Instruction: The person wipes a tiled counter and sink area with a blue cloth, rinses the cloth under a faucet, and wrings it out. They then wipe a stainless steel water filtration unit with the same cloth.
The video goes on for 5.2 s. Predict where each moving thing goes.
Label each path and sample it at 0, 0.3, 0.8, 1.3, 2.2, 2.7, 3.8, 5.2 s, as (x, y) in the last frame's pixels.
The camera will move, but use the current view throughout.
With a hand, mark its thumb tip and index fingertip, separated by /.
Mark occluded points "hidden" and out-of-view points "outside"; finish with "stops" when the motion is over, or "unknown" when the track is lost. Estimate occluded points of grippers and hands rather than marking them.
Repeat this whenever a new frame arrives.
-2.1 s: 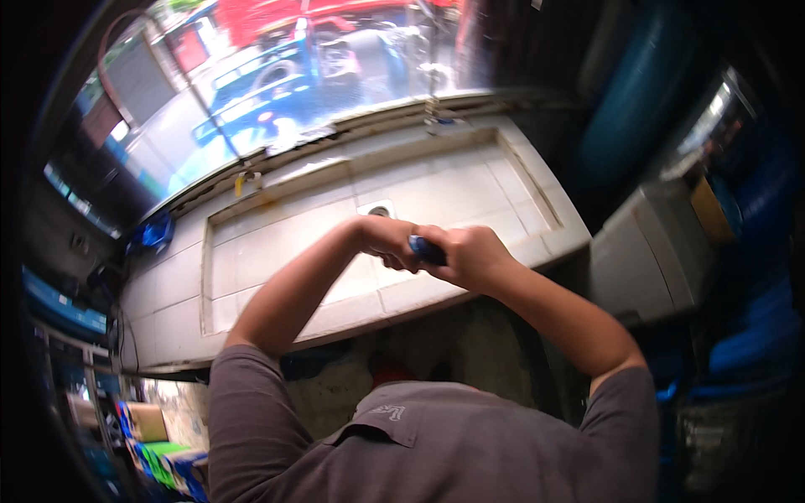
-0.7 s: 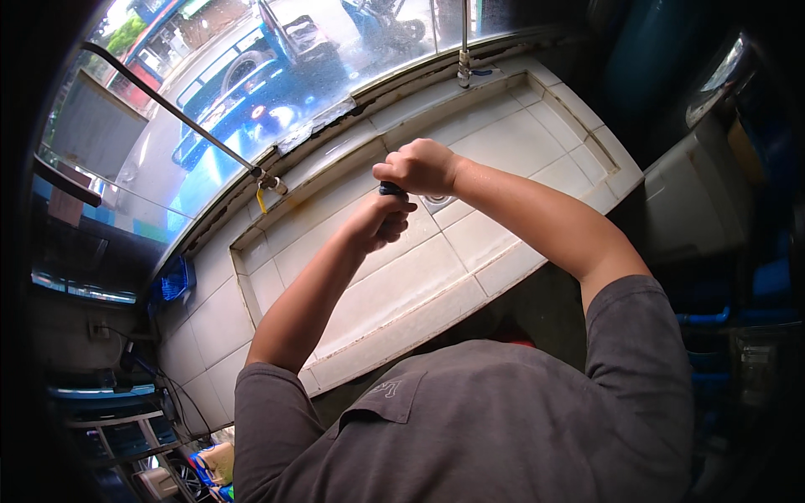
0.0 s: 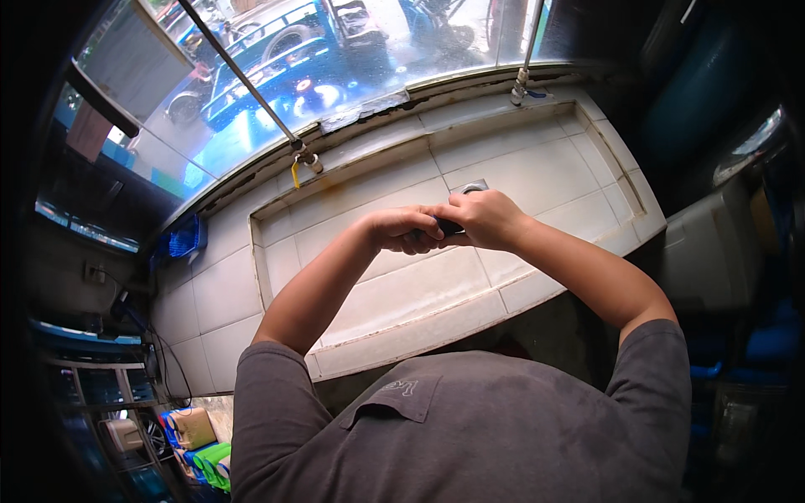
blue cloth: (448, 225) (463, 189) (446, 240) (421, 199) (463, 218) (572, 291) (615, 373) hidden
left hand: (438, 236)/(442, 235) (423, 205)/(430, 153) (438, 236)/(445, 227) (436, 225)/(421, 215) (426, 218)/(430, 215) (557, 284)/(565, 261) (614, 372)/(614, 355) (631, 415)/(636, 401)
right hand: (447, 236)/(434, 213) (465, 187)/(461, 205) (442, 261)/(452, 255) (428, 188)/(430, 185) (459, 241)/(474, 220) (588, 303)/(582, 293) unknown

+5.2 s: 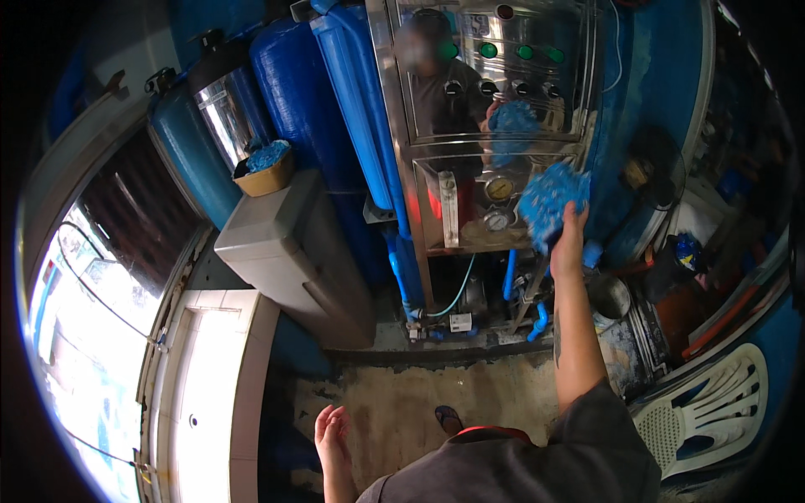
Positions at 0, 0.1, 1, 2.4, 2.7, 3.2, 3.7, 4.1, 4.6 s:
blue cloth: (552, 204) (541, 173) (485, 153) (500, 212) (479, 225) (508, 189) (499, 210) (511, 249) (576, 181)
left hand: (333, 419)/(329, 406) (333, 403)/(331, 392) (348, 325)/(349, 318) (351, 329)/(350, 322) (363, 321)/(364, 314) (347, 343)/(347, 336) (352, 337)/(354, 331) (356, 339)/(356, 331) (360, 336)/(361, 330)
right hand: (569, 204)/(567, 190) (540, 170)/(557, 155) (472, 175)/(493, 147) (481, 224)/(515, 209) (459, 244)/(473, 224) (492, 197)/(520, 183) (477, 217)/(512, 208) (515, 248)/(533, 251) (571, 191)/(588, 171)

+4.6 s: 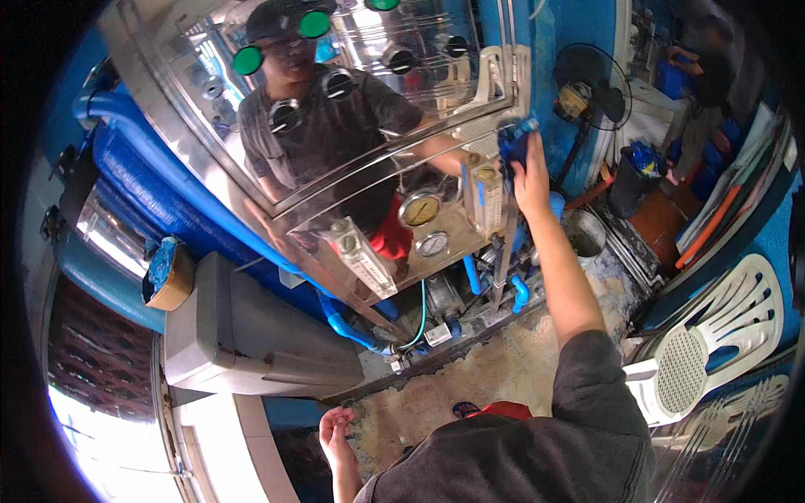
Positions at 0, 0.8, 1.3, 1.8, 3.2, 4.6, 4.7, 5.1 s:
blue cloth: (516, 147) (507, 140) (392, 192) (480, 85) (604, 193) (352, 106) (349, 115) (328, 174)
left hand: (341, 419)/(339, 410) (355, 399)/(353, 391) (363, 389)/(361, 380) (339, 419)/(336, 411) (343, 420)/(340, 411) (374, 406)/(372, 395) (382, 400)/(381, 388) (380, 407)/(378, 397)
right hand: (513, 161)/(528, 131) (506, 167)/(510, 137) (366, 224)/(363, 217) (452, 99)/(474, 59) (627, 169)/(613, 151) (337, 62)/(343, 39) (337, 63)/(347, 36) (328, 180)/(342, 130)

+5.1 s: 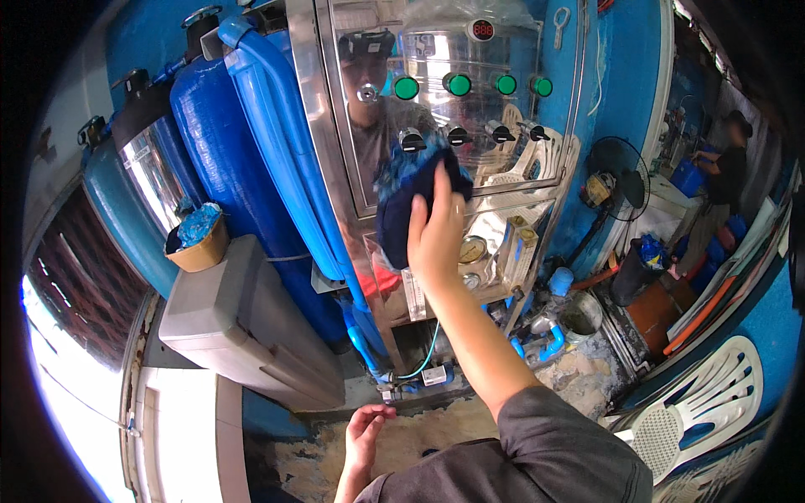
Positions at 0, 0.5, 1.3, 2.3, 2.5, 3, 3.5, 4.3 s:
blue cloth: (416, 199) (445, 204) (463, 175) (367, 211) (352, 166) outside outside outside
left hand: (382, 418)/(382, 409) (362, 422)/(362, 411) (384, 411)/(386, 403) (361, 414)/(363, 404) (345, 413)/(347, 405) (296, 401)/(299, 392) (308, 398)/(310, 388) (374, 377)/(376, 367)
right hand: (415, 203)/(438, 169) (427, 225)/(445, 184) (442, 193)/(457, 158) (347, 232)/(341, 189) (336, 187)/(333, 141) (305, 9)/outside outside outside

